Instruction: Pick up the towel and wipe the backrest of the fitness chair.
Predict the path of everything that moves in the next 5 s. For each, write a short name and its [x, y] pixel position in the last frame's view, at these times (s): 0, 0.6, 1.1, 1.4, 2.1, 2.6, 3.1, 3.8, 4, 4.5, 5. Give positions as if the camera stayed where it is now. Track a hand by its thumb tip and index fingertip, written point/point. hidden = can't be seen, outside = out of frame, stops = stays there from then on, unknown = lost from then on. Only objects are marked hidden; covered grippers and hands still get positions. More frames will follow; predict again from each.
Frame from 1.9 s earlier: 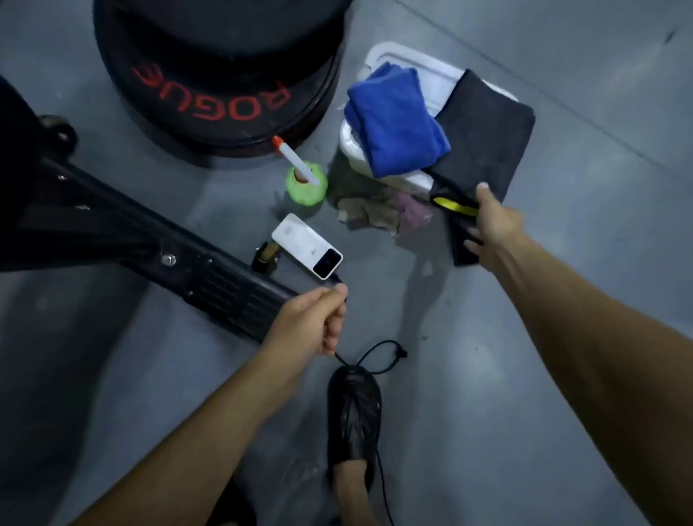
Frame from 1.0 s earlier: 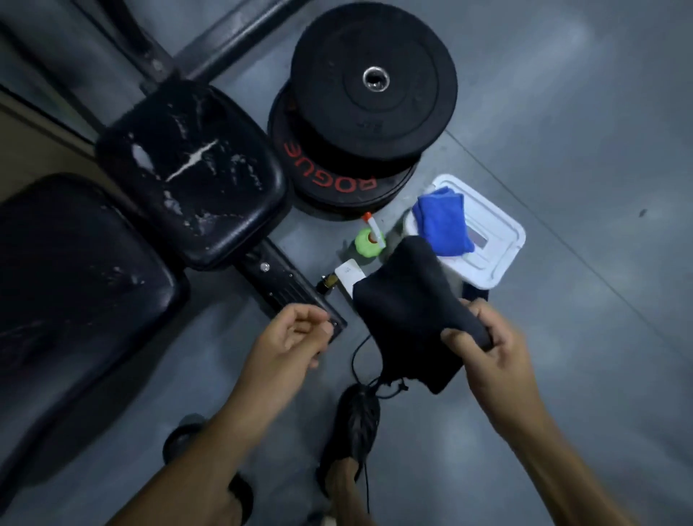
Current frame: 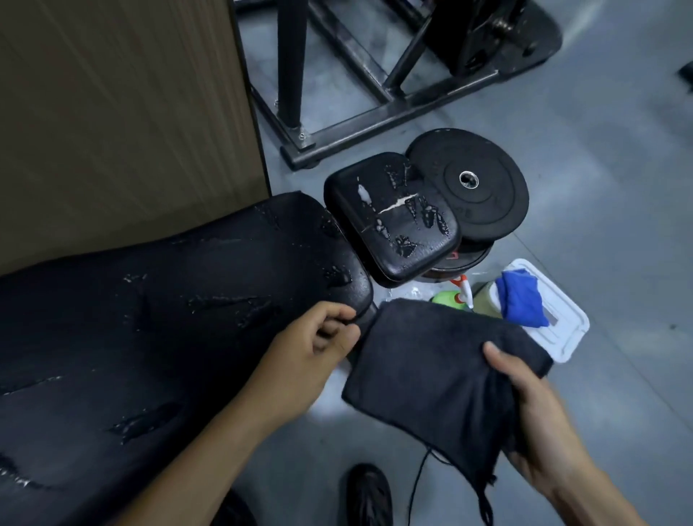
dark gray and yellow towel: [442, 380] [406, 249] [430, 224] [414, 253] [431, 225] [416, 204] [424, 234] [406, 195] [386, 165] [403, 202] [383, 166]
left hand: [356, 326]/[358, 316] [326, 277]/[335, 277] [324, 260]/[330, 263] [325, 260]/[331, 263] [323, 247]/[328, 251] [310, 216]/[316, 219] [288, 230]/[297, 234] [301, 198]/[303, 187] [295, 195]/[297, 185] [292, 190]/[295, 184] [318, 190]/[326, 184]
right hand: [476, 352]/[459, 334] [383, 260]/[409, 241] [410, 209]/[451, 183] [397, 257]/[418, 207] [408, 209]/[447, 179] [397, 187]/[439, 161] [404, 233]/[436, 207] [385, 214]/[384, 180] [338, 160]/[355, 150] [382, 242]/[368, 198] [354, 153]/[365, 153]

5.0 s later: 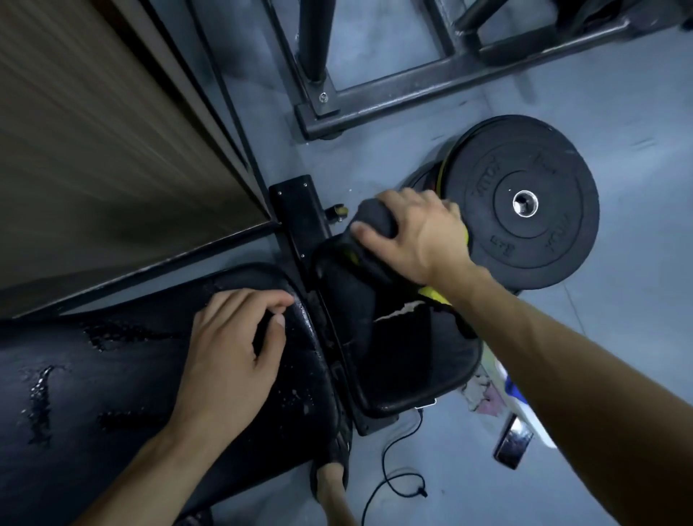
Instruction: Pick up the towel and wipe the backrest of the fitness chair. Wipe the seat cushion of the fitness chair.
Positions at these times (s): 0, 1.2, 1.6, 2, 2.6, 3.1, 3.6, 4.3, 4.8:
dark gray and yellow towel: [398, 244] [425, 354] [424, 290] [398, 378] [364, 380] [256, 449] [205, 465] [253, 411] [215, 354]
left hand: [280, 316]/[294, 304] [310, 333]/[326, 327] [296, 343]/[310, 335] [267, 390]/[277, 378] [211, 504]/[203, 444] outside/[130, 484] outside/[129, 483] outside/[122, 485] outside/[117, 485]
right hand: [357, 225]/[380, 208] [376, 386]/[395, 329] [386, 306]/[415, 261] [337, 442]/[350, 396] [334, 409]/[340, 334] [220, 498]/[230, 414] [165, 525]/[176, 442] [236, 440]/[231, 367] [205, 400]/[175, 341]

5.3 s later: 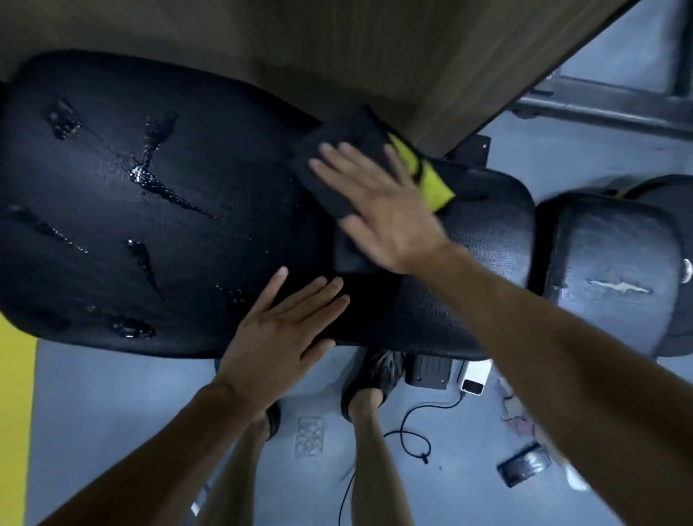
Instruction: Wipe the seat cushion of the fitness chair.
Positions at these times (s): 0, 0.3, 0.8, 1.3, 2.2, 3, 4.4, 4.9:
dark gray and yellow towel: [368, 184] [464, 222] [424, 271] [428, 263] [311, 286] [389, 200] [348, 158] [263, 105]
left hand: [330, 336]/[342, 294] [327, 336]/[341, 296] [216, 320]/[236, 288] [162, 314]/[174, 274] [143, 311]/[177, 270] [134, 303]/[180, 270] [143, 304]/[185, 270] [148, 306]/[188, 274]
right hand: [344, 215]/[325, 159] [415, 239]/[437, 185] [365, 279]/[401, 227] [388, 298]/[416, 237] [321, 352]/[288, 306] [381, 254]/[390, 185] [324, 120]/[348, 106] [215, 74]/[261, 78]

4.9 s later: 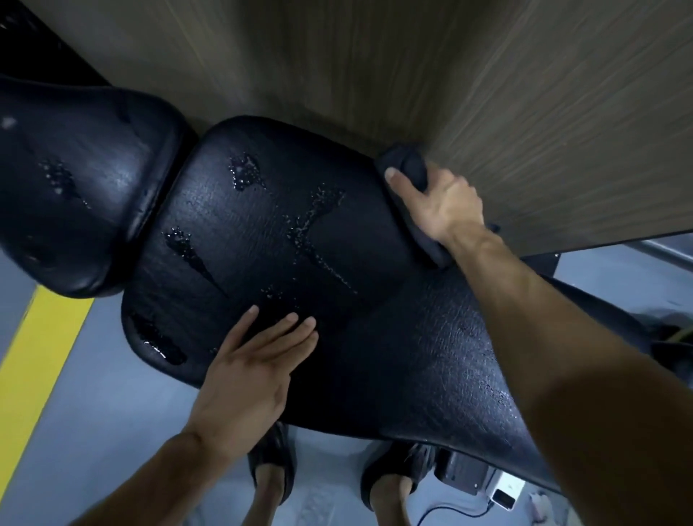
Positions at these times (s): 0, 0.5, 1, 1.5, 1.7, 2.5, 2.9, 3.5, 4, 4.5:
dark gray and yellow towel: [417, 201] [425, 281] [393, 365] [400, 386] [563, 408] [453, 351] [548, 359] [389, 401] [156, 307] [196, 347]
left hand: [279, 368]/[314, 339] [274, 367]/[315, 338] [274, 367]/[312, 349] [265, 376]/[311, 342] [267, 375]/[312, 340] [259, 373]/[311, 340] [262, 371]/[316, 335] [96, 435]/[124, 366] [37, 428]/[65, 370] [24, 397]/[67, 345]
right hand: [393, 171]/[416, 176] [380, 302]/[386, 248] [356, 414]/[343, 349] [358, 425]/[358, 364] [532, 406]/[556, 361] [402, 328]/[436, 292] [512, 360]/[534, 316] [358, 439]/[353, 379] [123, 354]/[94, 304] [181, 387]/[143, 349]

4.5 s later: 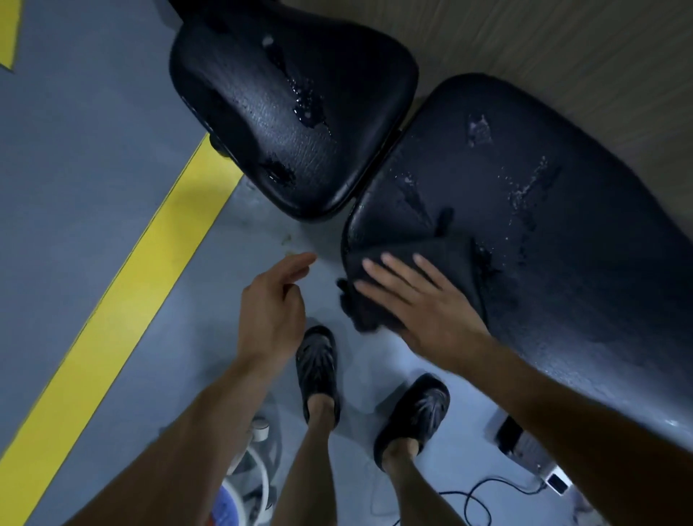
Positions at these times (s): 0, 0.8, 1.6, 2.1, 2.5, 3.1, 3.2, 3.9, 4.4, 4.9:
dark gray and yellow towel: [412, 282] [497, 269] [410, 224] [436, 199] [507, 92] [549, 119] [550, 151] [545, 198] [632, 246] [642, 231]
left hand: [278, 294]/[309, 257] [328, 264]/[363, 235] [310, 258]/[355, 253] [360, 202]/[388, 214] [377, 217]/[409, 197] [378, 220]/[409, 216] [377, 220]/[407, 217] [378, 225]/[408, 219] [384, 229]/[410, 222] [388, 227]/[412, 221]
right hand: [387, 316]/[364, 274] [464, 252]/[499, 226] [386, 248]/[376, 207] [400, 221]/[393, 183] [485, 73]/[509, 53] [536, 122]/[560, 88] [516, 167]/[541, 130] [517, 225]/[534, 187] [606, 229]/[638, 228] [649, 232]/[647, 227]

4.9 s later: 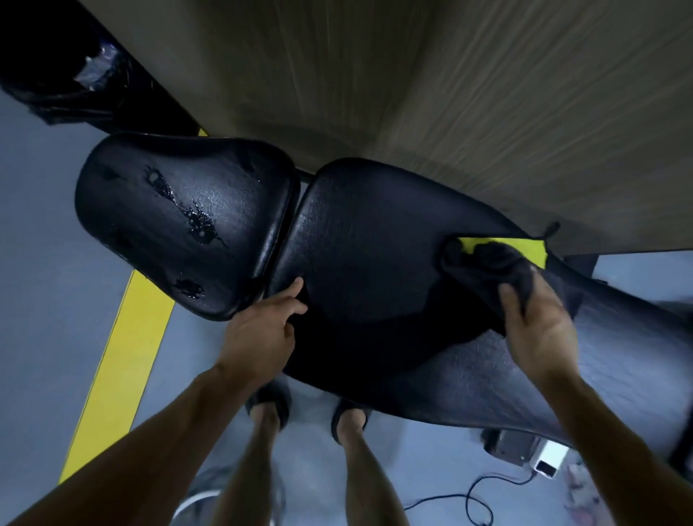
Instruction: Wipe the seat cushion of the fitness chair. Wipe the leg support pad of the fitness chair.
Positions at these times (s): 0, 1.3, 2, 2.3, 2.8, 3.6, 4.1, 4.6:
dark gray and yellow towel: [507, 277] [297, 235] [178, 149] [256, 172] [97, 156] [157, 261] [189, 286] [179, 280]
left hand: [283, 326]/[307, 310] [135, 267]/[164, 249] [115, 246]/[160, 237] [120, 252]/[163, 241] [99, 254]/[138, 237] [3, 273]/[31, 245] [11, 296]/[46, 269] [52, 309]/[86, 284]
right hand: [506, 282]/[516, 268] [267, 222]/[297, 183] [108, 111]/[151, 122] [232, 133]/[269, 143] [59, 165]/[87, 146] [140, 314]/[147, 289] [169, 348]/[171, 313] [152, 322]/[154, 289]

